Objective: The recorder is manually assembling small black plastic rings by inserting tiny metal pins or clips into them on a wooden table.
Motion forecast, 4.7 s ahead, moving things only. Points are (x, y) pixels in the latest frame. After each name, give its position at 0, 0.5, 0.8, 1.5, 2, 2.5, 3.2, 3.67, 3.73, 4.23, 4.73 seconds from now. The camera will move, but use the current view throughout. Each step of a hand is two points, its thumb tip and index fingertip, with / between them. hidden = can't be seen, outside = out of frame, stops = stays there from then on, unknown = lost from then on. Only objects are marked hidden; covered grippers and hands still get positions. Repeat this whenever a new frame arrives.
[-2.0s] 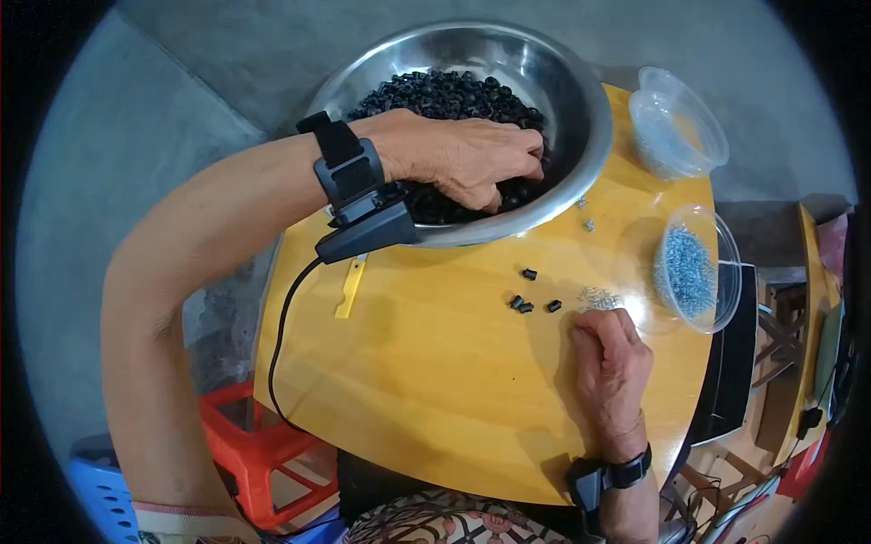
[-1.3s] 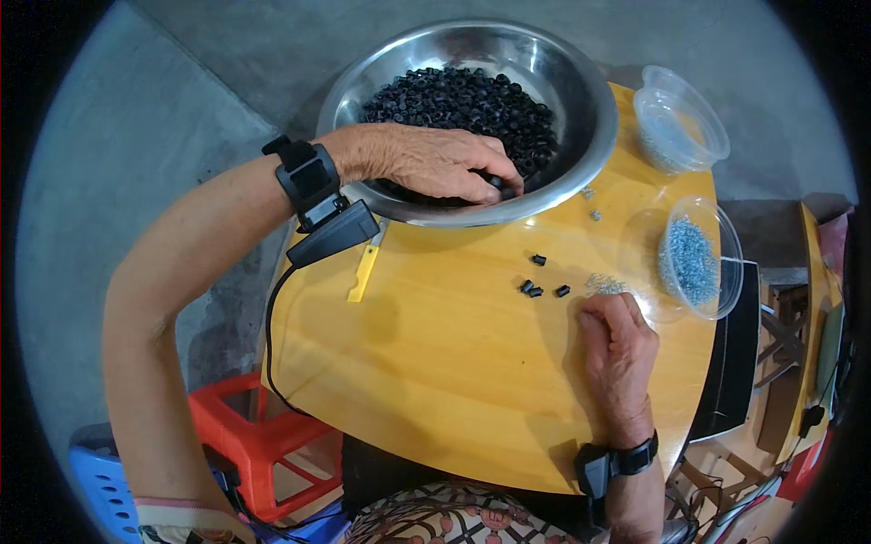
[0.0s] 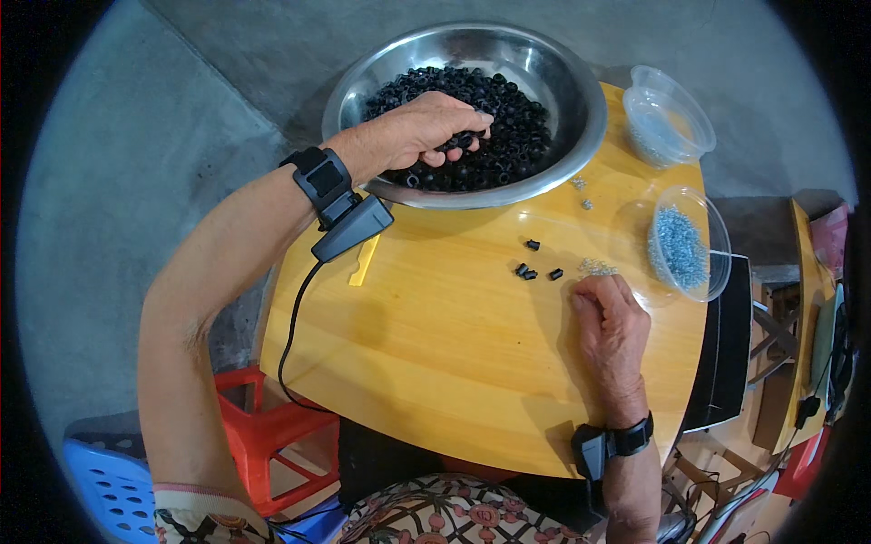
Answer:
handful of black plastic rings: (460, 140) (412, 138) (421, 267) (522, 234) (525, 239) (511, 256) (501, 248) stops
left hand: (491, 121)/(483, 138) (427, 93)/(444, 119) (436, 219)/(453, 244) (522, 244)/(521, 226) (516, 251)/(528, 219) (513, 294)/(523, 217) (464, 316)/(462, 253) (386, 107)/(386, 100) (390, 110)/(387, 103) (400, 131)/(393, 119) (412, 141)/(405, 140)
right hand: (585, 296)/(587, 295) (585, 296)/(588, 297) (586, 292)/(589, 294) (581, 291)/(587, 288) (582, 291)/(585, 290) (539, 325)/(551, 308) (552, 304)/(564, 287) (560, 305)/(565, 291) stops

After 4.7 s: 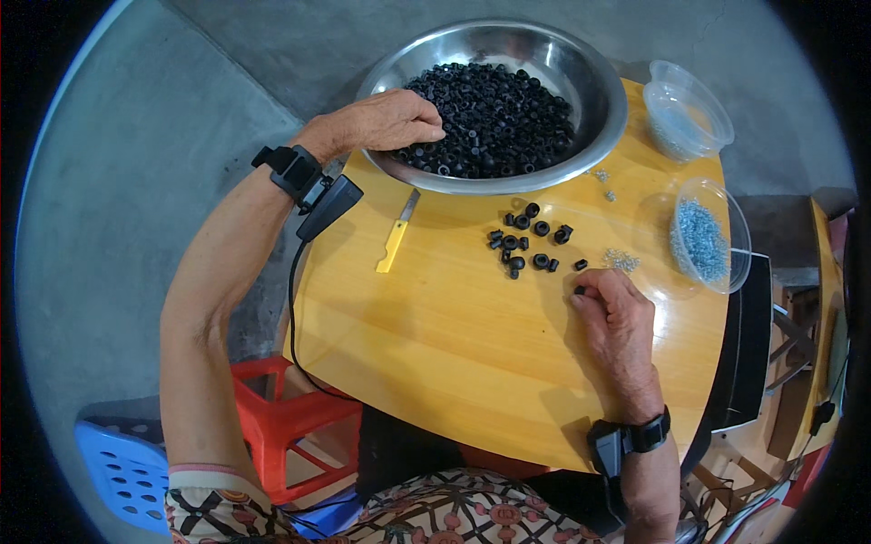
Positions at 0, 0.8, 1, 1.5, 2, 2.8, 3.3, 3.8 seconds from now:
handful of black plastic rings: hidden hidden hidden (497, 159) (445, 123) (407, 86) (468, 256) (511, 229)
left hand: (440, 134)/(432, 133) (483, 154)/(471, 154) (501, 164)/(487, 164) (499, 174)/(493, 170) (482, 111)/(479, 117) (402, 57)/(431, 64) (480, 221)/(481, 225) (524, 240)/(529, 213)

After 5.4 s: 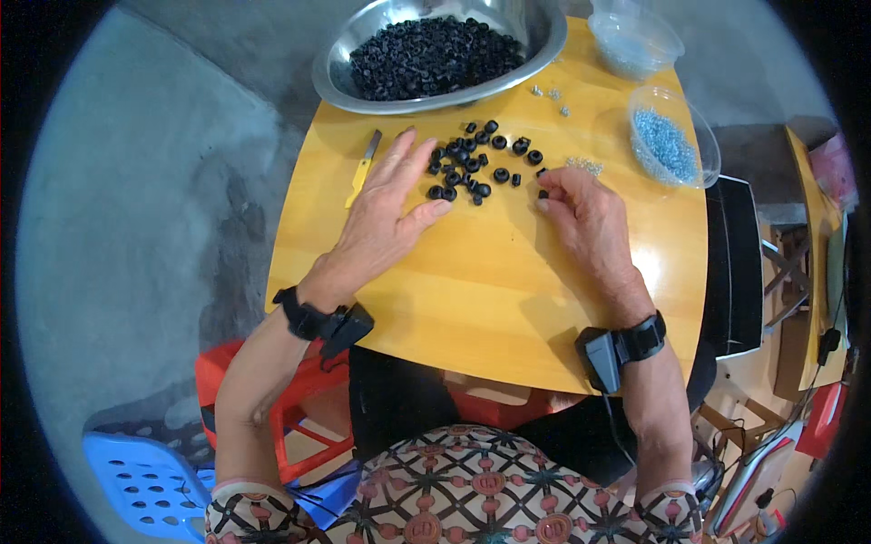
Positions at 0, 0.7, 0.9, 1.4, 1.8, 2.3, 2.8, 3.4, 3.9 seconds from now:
handful of black plastic rings: hidden hidden hidden (440, 78) (399, 64) (389, 149) (487, 146) (484, 154) (462, 165)
left hand: (444, 204)/(428, 142) (447, 91)/(462, 67) (455, 101)/(463, 77) (445, 88)/(447, 82) (425, 54)/(426, 56) (428, 127)/(441, 131) (491, 161)/(493, 145) (480, 172)/(487, 152) (460, 197)/(459, 154)

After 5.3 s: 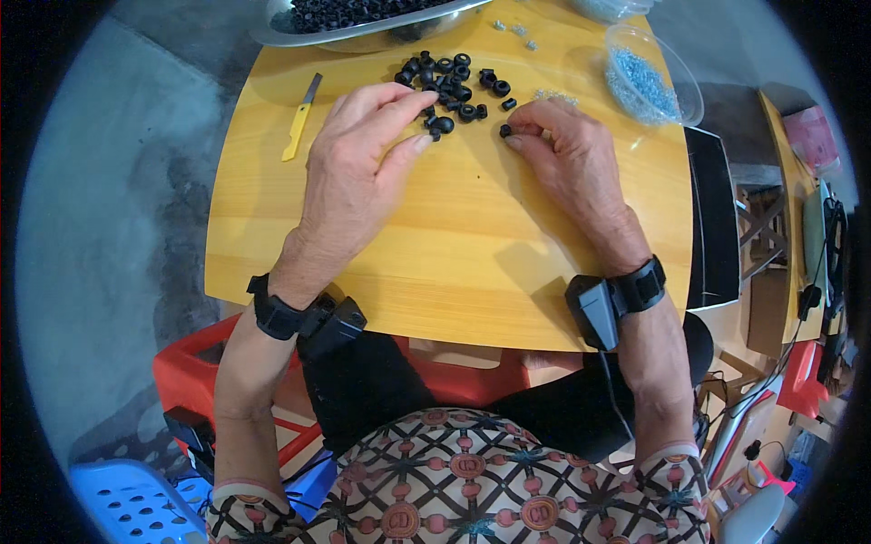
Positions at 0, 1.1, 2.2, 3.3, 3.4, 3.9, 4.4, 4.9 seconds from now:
black plastic ring: (444, 125) (465, 126) (471, 114) (478, 119) (478, 119) (476, 120) (464, 106) (458, 99)
left hand: (416, 139)/(424, 98) (470, 136)/(472, 114) (458, 93)/(482, 107) (468, 100)/(482, 106) (469, 100)/(482, 106) (469, 101)/(482, 109) (454, 85)/(474, 92) (458, 87)/(458, 87)
right hand: (518, 136)/(523, 126) (520, 137)/(514, 122) (514, 129)/(505, 115) (511, 132)/(506, 116) (511, 132)/(506, 116) (510, 130)/(500, 106) (514, 131)/(507, 106) (523, 133)/(522, 115)

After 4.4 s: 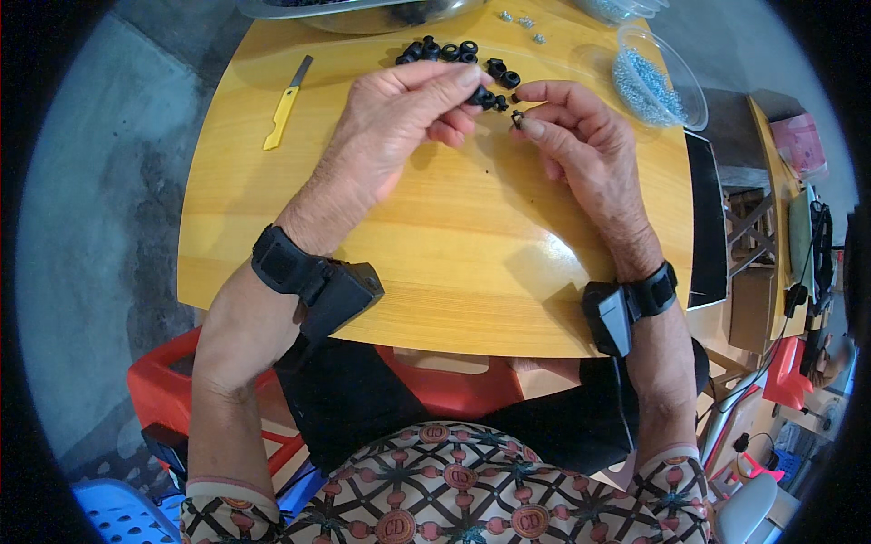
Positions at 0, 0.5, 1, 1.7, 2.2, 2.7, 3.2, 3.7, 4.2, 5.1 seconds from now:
black plastic ring: (476, 95) (468, 88) (492, 121) hidden hidden hidden hidden hidden (497, 105) (487, 98)
left hand: (469, 71)/(486, 82) (471, 75)/(466, 77) (495, 108)/(492, 109) (528, 144)/(531, 138) (532, 154)/(540, 146) (539, 176)/(543, 164) (550, 211)/(557, 195) (541, 175)/(547, 168) (487, 99)/(498, 95) (479, 89)/(493, 83)
right hand: (527, 127)/(519, 99) (533, 129)/(532, 110) (535, 131)/(542, 112) (599, 99)/(603, 90) (592, 101)/(594, 96) (559, 92)/(558, 80) (539, 97)/(532, 76) (569, 108)/(566, 99) (568, 109)/(565, 101) (564, 116)/(564, 105)

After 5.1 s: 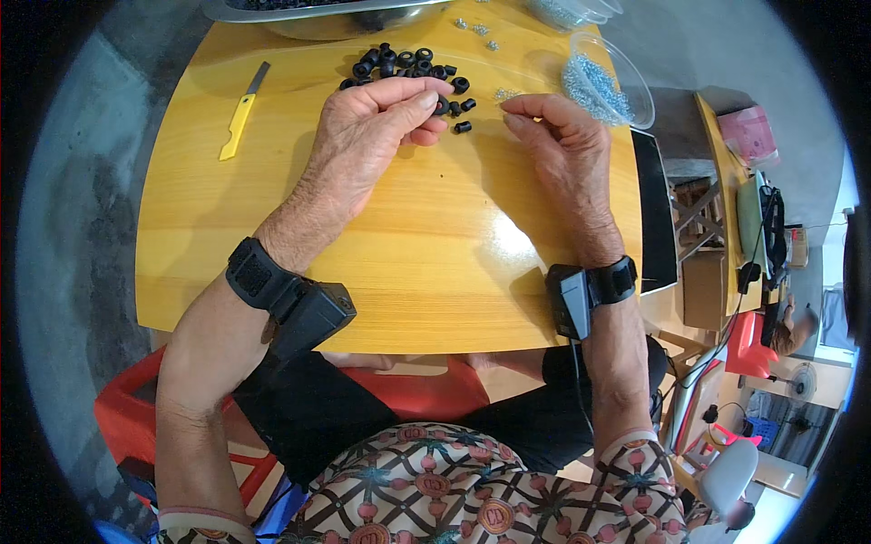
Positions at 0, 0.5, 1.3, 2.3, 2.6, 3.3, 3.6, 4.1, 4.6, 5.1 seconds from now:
black plastic ring: (440, 105) (452, 111) (459, 117) hidden hidden (457, 118) (456, 117) (454, 110) (460, 127) (454, 134)
left hand: (433, 97)/(446, 90) (444, 104)/(453, 95) (450, 108)/(458, 107) (448, 111)/(459, 109) (449, 112)/(457, 108) (448, 107)/(455, 106) (448, 108)/(456, 103) (444, 99)/(458, 97) (455, 115)/(456, 114) (453, 112)/(465, 124)
right hand: (513, 121)/(513, 110) (505, 121)/(504, 108) (511, 116)/(510, 108) (515, 119)/(515, 111) (491, 114)/(492, 108) (486, 121)/(482, 108) (483, 115)/(477, 107) (481, 120)/(482, 106) (474, 129)/(478, 116) (473, 135)/(475, 111)

